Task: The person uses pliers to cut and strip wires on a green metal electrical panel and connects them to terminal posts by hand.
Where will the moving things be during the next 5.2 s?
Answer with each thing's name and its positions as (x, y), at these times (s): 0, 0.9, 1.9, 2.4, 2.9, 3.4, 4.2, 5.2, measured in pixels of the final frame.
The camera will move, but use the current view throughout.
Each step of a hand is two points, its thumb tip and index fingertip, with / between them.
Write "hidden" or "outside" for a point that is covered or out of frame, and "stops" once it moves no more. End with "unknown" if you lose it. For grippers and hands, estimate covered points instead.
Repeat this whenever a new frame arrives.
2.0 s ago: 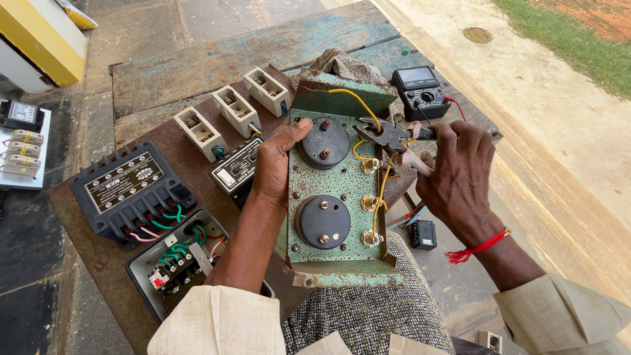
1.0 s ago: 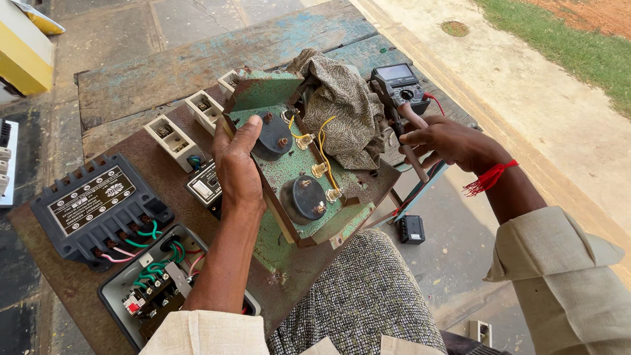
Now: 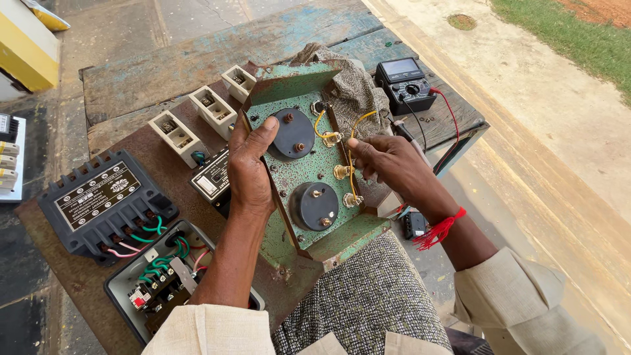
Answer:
green metal electrical panel: (308, 168) (292, 155) (293, 144) (301, 147) (306, 157) (279, 158) (278, 155) (284, 156)
pliers with pink handles: (409, 140) (409, 140) (409, 140) (409, 140) (403, 135) (412, 152) (374, 174) (364, 183)
long yellow wire: (350, 148) (357, 113) (367, 114) (351, 121) (354, 117) (333, 113) (332, 108) (313, 117)
left hand: (269, 122)/(269, 95) (247, 118)/(241, 91) (258, 117)/(256, 98) (326, 190)/(314, 163) (328, 197)/(314, 168) (304, 196)/(284, 162) (307, 200)/(301, 184) (313, 198)/(301, 173)
right hand: (353, 142)/(357, 166) (413, 11)/(401, 37) (355, 146)/(355, 146) (379, 148)/(374, 143) (402, 159)/(419, 144) (428, 148)/(412, 159) (398, 199)/(394, 167) (402, 207)/(401, 160)

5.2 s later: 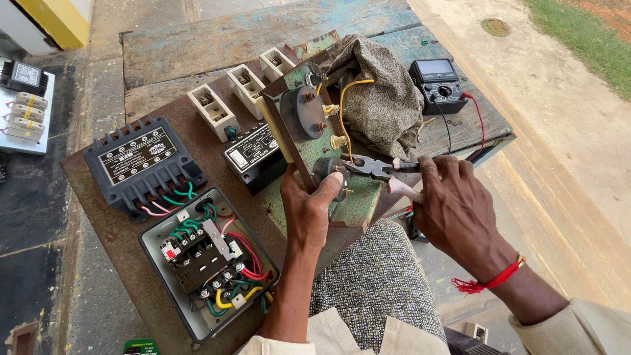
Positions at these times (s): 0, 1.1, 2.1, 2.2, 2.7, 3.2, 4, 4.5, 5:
green metal electrical panel: (315, 138) (311, 142) (317, 139) (311, 129) (308, 130) (321, 143) (344, 150) (333, 148) (265, 145)
pliers with pink handles: (386, 174) (387, 175) (382, 169) (381, 159) (407, 101) (435, 90) (427, 133) (428, 148) (428, 148)
long yellow wire: (342, 106) (370, 115) (360, 109) (362, 100) hidden hidden (413, 68) stops
left hand: (338, 181)/(329, 156) (328, 183)/(320, 158) (334, 178)/(324, 153) (332, 168)/(321, 142) (328, 161)/(318, 141) (334, 175)/(328, 155) (344, 173)/(346, 161) (339, 174)/(336, 154) (285, 168)/(263, 151)
right hand: (419, 202)/(424, 158) (411, 202)/(414, 178) (404, 191)/(413, 157) (403, 181)/(410, 158) (400, 117)/(415, 132) (443, 100)/(426, 101) (422, 141)/(435, 124) (353, 174)/(353, 161) (350, 142)/(349, 136)

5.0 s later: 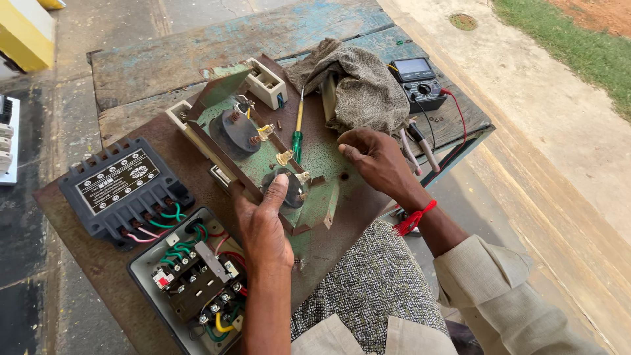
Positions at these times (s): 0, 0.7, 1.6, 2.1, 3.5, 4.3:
green metal electrical panel: (258, 156) (265, 157) (296, 162) (304, 161) (307, 160) (317, 171)
pliers with pink handles: (416, 146) (416, 146) (414, 139) (415, 135) (409, 155) (380, 152)
green-handled screwdriver: (298, 136) (302, 118) (359, 190) stops
left hand: (281, 178)/(257, 162) (269, 187)/(263, 162) (298, 191)/(291, 165) (287, 192)/(291, 166) (284, 193)/(292, 165) (300, 200)/(305, 172)
right hand: (343, 147)/(341, 141) (317, 137)/(306, 121) (410, 157)/(427, 134) (413, 148)/(424, 160) (380, 186)/(380, 163) (357, 185)/(362, 160)

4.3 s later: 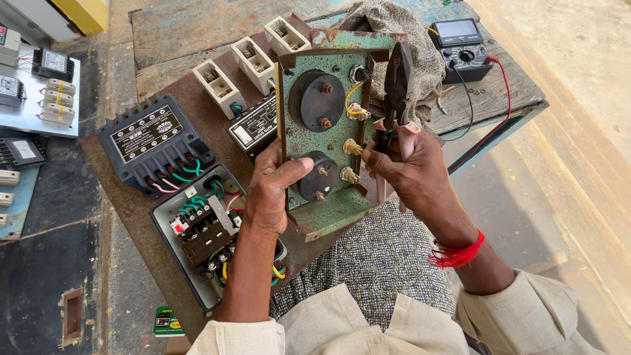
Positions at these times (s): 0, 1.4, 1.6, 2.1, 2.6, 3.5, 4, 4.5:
green metal electrical panel: (325, 136) (330, 122) (335, 126) (344, 128) (347, 129) (284, 127) (292, 128) (310, 127)
pliers with pink handles: (396, 118) (389, 187) (399, 184) (411, 183) (414, 175) (401, 145) (381, 163) (366, 174)
left hand: (305, 164)/(314, 137) (308, 171)/(307, 152) (309, 174)/(310, 153) (315, 176)/(313, 153) (316, 178)/(314, 152) (275, 159)/(275, 130) (284, 164)/(283, 144) (300, 169)/(297, 151)
right hand: (369, 153)/(377, 128) (396, 200)/(373, 203) (407, 198)/(390, 202) (420, 194)/(398, 200) (422, 191)/(406, 196) (409, 155)/(399, 159) (399, 211)/(367, 182) (389, 212)/(374, 189)

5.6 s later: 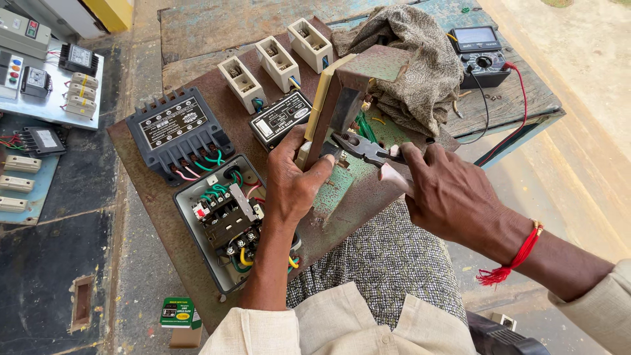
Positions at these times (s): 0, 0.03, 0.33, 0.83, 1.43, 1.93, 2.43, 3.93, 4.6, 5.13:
green metal electrical panel: (343, 116) (343, 116) (347, 113) (347, 112) (353, 112) (306, 111) (305, 113) (340, 115) stops
pliers with pink handles: (380, 158) (380, 157) (384, 173) (385, 173) (381, 173) (394, 160) (375, 159) hidden hidden hidden
left hand: (329, 159)/(329, 140) (328, 159)/(328, 140) (330, 158)/(331, 142) (328, 159)/(329, 140) (331, 163)/(332, 141) (300, 145)/(299, 124) (298, 152)/(297, 127) (329, 161)/(330, 139) stops
right hand: (408, 197)/(405, 159) (409, 195)/(405, 153) (407, 210)/(390, 196) (399, 211)/(384, 192) (402, 218)/(393, 188) (397, 193)/(402, 161) (379, 130)/(377, 124) (341, 135)/(347, 143) (345, 135)/(350, 143) (343, 134)/(347, 130)

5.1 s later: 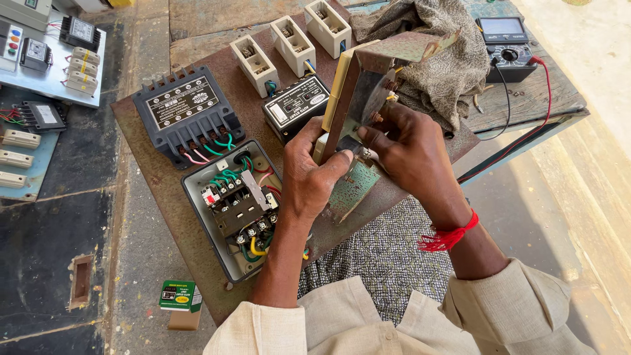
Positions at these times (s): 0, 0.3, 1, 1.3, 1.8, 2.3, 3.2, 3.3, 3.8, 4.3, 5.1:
green metal electrical panel: (359, 106) (361, 106) (362, 106) (361, 106) (360, 106) (360, 107) (360, 107) (359, 108) (369, 105) (387, 108) (366, 106)
left hand: (347, 153)/(349, 133) (349, 154)/(351, 131) (347, 155)/(349, 132) (348, 154)/(350, 134) (347, 154)/(349, 135) (347, 154)/(351, 133) (347, 155)/(349, 133) (346, 154)/(348, 132) (351, 154)/(351, 136) (362, 153)/(364, 134) (351, 138)/(354, 109)
right hand: (364, 126)/(367, 122) (362, 129)/(369, 134) (365, 127)/(368, 131) (361, 132)/(367, 141) (373, 120)/(369, 141) (362, 131)/(375, 146) (359, 130)/(366, 145) (367, 122)/(366, 146) (369, 128)/(372, 150) (374, 132)/(374, 145) (491, 103)/(489, 108)

